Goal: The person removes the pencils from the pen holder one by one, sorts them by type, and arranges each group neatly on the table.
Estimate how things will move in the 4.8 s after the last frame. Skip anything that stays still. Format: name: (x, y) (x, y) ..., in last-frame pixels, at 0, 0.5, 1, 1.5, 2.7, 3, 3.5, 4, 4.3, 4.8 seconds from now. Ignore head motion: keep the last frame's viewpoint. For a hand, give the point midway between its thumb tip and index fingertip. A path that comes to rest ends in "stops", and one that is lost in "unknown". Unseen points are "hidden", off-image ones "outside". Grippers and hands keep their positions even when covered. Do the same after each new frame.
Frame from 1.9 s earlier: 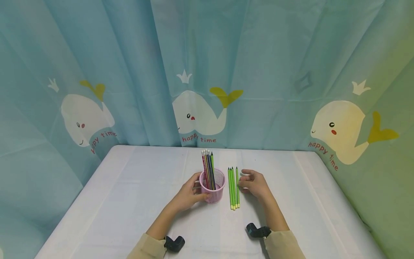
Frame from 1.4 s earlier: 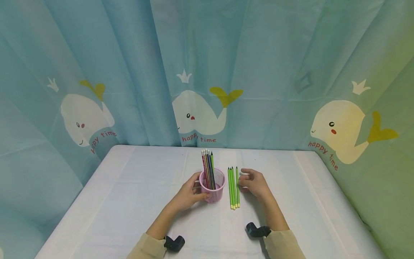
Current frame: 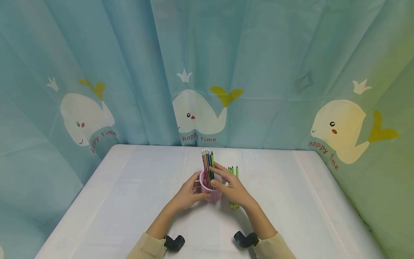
green pencil: (213, 170) (214, 170) (216, 171) (220, 170) (237, 162) (241, 160) (247, 163) (247, 168) (248, 173) (248, 179)
right hand: (210, 176) (212, 176) (212, 175) (219, 170) (239, 157) (243, 156) (247, 157) (250, 159) (248, 162) (248, 169)

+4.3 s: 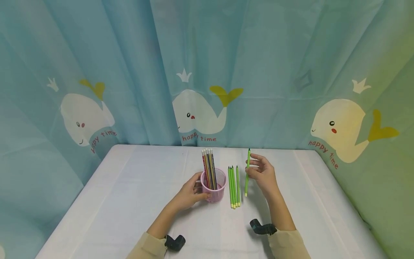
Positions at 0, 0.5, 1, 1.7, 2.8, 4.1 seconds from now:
green pencil: (248, 173) (248, 179) (247, 183) (241, 185) (241, 185) hidden
left hand: (209, 184) (209, 185) (209, 185) (209, 185) (209, 185) (204, 165)
right hand: (248, 161) (248, 168) (247, 173) (246, 174) (225, 178) (216, 178)

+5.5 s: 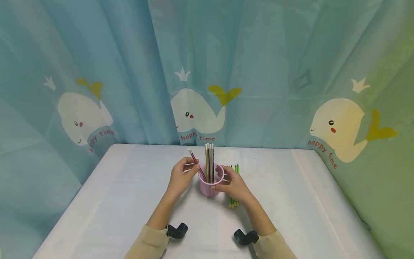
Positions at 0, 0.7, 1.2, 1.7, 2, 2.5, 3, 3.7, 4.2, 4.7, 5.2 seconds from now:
red striped pencil: (198, 166) (191, 160) (179, 154) (173, 155) (173, 159) (174, 168) (172, 178) (185, 182) stops
left hand: (198, 164) (190, 157) (178, 151) (172, 150) (173, 154) (175, 162) (173, 170) (174, 172) (180, 167) (187, 157) (196, 151)

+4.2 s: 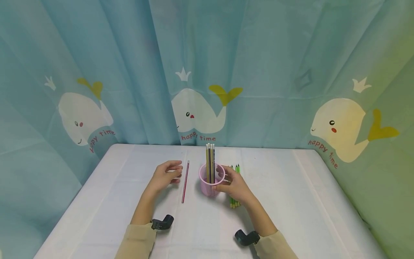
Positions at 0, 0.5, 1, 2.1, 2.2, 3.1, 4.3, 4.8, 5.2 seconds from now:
yellow striped pencil: (208, 164) (208, 164) (208, 164) (203, 167) (202, 167) (197, 167) (185, 159) stops
left hand: (180, 167) (187, 157) (197, 151) (201, 159) (200, 160) (194, 157) (178, 150) (178, 149) (176, 148)

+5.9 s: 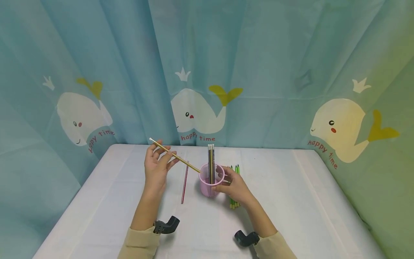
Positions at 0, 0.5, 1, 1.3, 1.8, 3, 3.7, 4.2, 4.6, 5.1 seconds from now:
yellow striped pencil: (175, 155) (171, 156) (172, 162) (173, 164) (172, 167) (173, 179) (174, 182) (180, 185) stops
left hand: (166, 146) (166, 146) (169, 150) (171, 154) (172, 157) (174, 168) (176, 171) (177, 172) (178, 169) (186, 160)

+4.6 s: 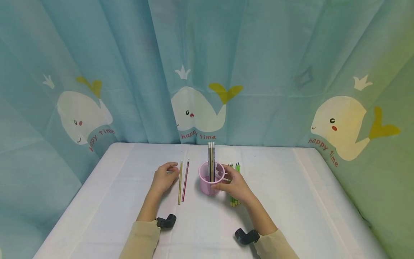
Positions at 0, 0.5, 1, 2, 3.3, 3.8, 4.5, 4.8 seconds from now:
dark striped pencil: hidden hidden hidden (209, 164) (202, 170) (199, 162) (196, 160) (192, 157)
left hand: (178, 167) (186, 158) (208, 168) (212, 170) (201, 165) (198, 158) (195, 156) (191, 153)

